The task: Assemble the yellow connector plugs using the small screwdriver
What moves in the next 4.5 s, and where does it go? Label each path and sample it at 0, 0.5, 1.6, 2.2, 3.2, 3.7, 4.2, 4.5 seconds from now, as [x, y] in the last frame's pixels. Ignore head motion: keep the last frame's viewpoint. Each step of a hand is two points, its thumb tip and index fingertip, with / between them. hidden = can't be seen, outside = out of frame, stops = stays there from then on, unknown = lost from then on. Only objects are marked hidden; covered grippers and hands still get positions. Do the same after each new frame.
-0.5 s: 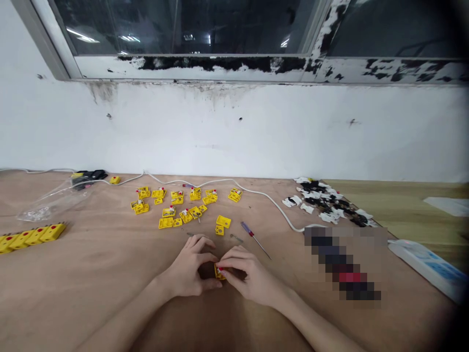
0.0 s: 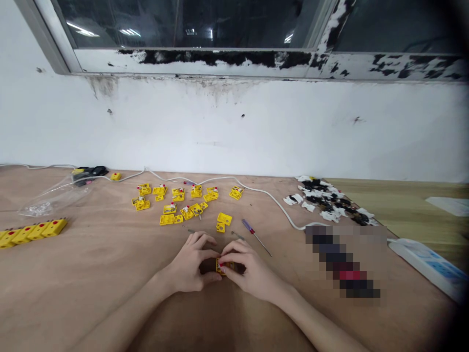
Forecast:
small purple and red screwdriver: [254, 234] [254, 234] [254, 234] [253, 229] [248, 236] [223, 235] [213, 235] [213, 235]
left hand: [222, 280]/[225, 262] [221, 266]/[220, 262] [222, 274]/[223, 257] [197, 245]/[203, 242] [206, 250]/[210, 254] [206, 257]/[210, 253] stops
right hand: [223, 267]/[218, 267] [231, 263]/[225, 261] [227, 260]/[220, 263] [249, 228]/[249, 225] [253, 237]/[252, 221] [227, 234]/[226, 221] [216, 235]/[212, 222] [216, 236]/[212, 224]

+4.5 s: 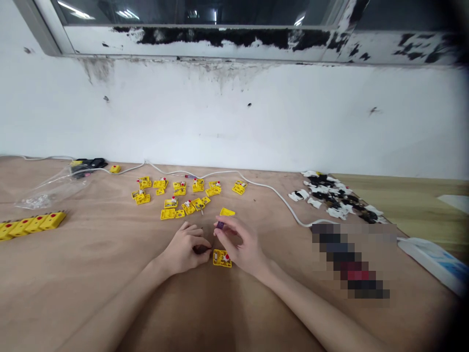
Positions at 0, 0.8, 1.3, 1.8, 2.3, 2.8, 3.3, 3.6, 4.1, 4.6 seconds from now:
small purple and red screwdriver: [217, 232] [217, 237] [216, 235] [215, 237] [223, 232] [241, 244] [242, 247] stops
left hand: [210, 251]/[210, 252] [210, 250]/[205, 256] [209, 250]/[206, 255] [209, 250]/[208, 255] [210, 250]/[210, 253] [215, 253]/[217, 255] [214, 258]/[219, 260] stops
right hand: [219, 233]/[215, 220] [220, 228]/[214, 226] [222, 227]/[209, 223] [215, 235]/[207, 231] [234, 226]/[221, 218] [227, 267]/[223, 257] [226, 265]/[221, 245] [227, 265]/[221, 245] [228, 262]/[220, 253] [227, 262]/[219, 255]

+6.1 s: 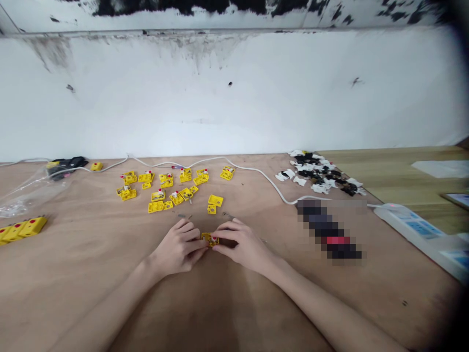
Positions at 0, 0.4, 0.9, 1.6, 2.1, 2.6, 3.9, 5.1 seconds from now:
small purple and red screwdriver: hidden hidden [222, 228] [217, 228] [208, 226] [206, 228] [207, 228] [240, 221]
left hand: [206, 246]/[208, 248] [207, 247]/[207, 249] [207, 248]/[211, 249] [207, 248]/[212, 250] [207, 247]/[210, 251] [208, 248]/[211, 247] [211, 242]/[216, 246] [212, 259]/[216, 245]
right hand: [215, 245]/[210, 238] [232, 225]/[216, 216] [227, 227]/[223, 218] [225, 228]/[217, 217] [212, 228]/[205, 220] [215, 226]/[201, 215] [212, 222]/[203, 226] [232, 219]/[233, 221]

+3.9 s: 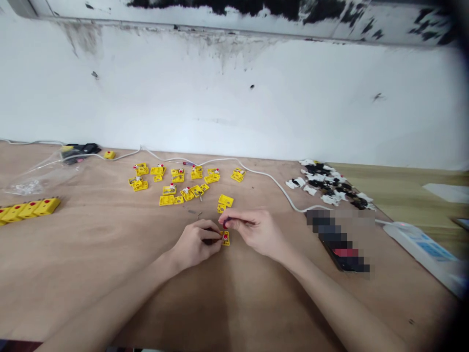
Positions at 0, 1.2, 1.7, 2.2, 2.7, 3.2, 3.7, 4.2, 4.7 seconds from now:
yellow plastic connector housing: [225, 239] [224, 246] stops
red and white button insert: [225, 237] [228, 245] stops
small purple and red screwdriver: [226, 225] [251, 223] [254, 229] [257, 231] [260, 222] [266, 224] stops
left hand: [222, 240]/[227, 245] [221, 257]/[226, 243] [222, 257]/[227, 244] [202, 223]/[205, 208] [190, 215]/[196, 214] [207, 222]/[209, 227] [225, 245]/[233, 232] [226, 258]/[234, 241] [228, 259]/[233, 242]
right hand: [228, 221]/[219, 223] [243, 220]/[243, 222] [244, 224]/[244, 227] [245, 226]/[235, 223] [247, 215]/[240, 216] [239, 222]/[232, 221] [233, 240]/[231, 243] [239, 249]/[234, 252] [240, 253]/[233, 256]

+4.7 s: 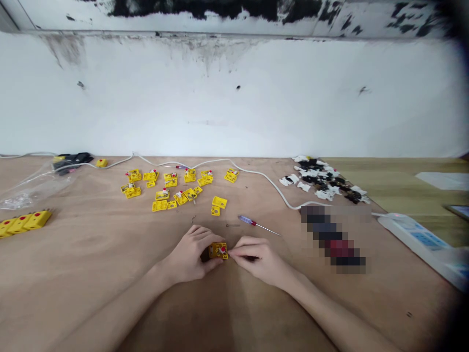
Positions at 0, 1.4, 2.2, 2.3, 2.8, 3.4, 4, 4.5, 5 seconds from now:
left hand: [222, 262]/[226, 244] [223, 261]/[227, 250] [222, 261]/[228, 245] [222, 262]/[227, 242] [221, 260]/[232, 252] [223, 262]/[229, 247] stops
right hand: [234, 255]/[227, 259] [235, 256]/[224, 259] [244, 226]/[237, 217] [244, 223]/[239, 218] [240, 227]/[236, 229] [234, 258]/[230, 254] [239, 255]/[227, 259] [236, 254]/[228, 249] [234, 256]/[227, 256]

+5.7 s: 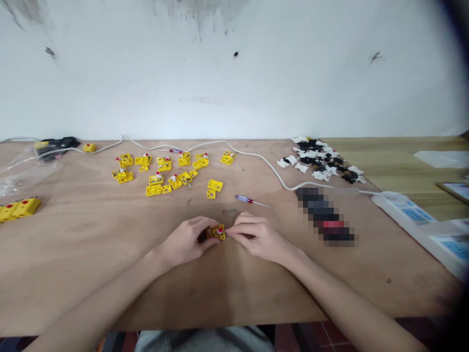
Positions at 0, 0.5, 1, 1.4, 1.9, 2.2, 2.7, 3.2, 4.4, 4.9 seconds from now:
right hand: [231, 232]/[224, 235] [231, 234]/[223, 237] [231, 236]/[222, 241] [233, 240]/[224, 244] [232, 238]/[224, 236] [240, 208]/[234, 203] [234, 213]/[233, 215] [233, 216]/[231, 213] [231, 232]/[222, 234] [231, 234]/[225, 238]

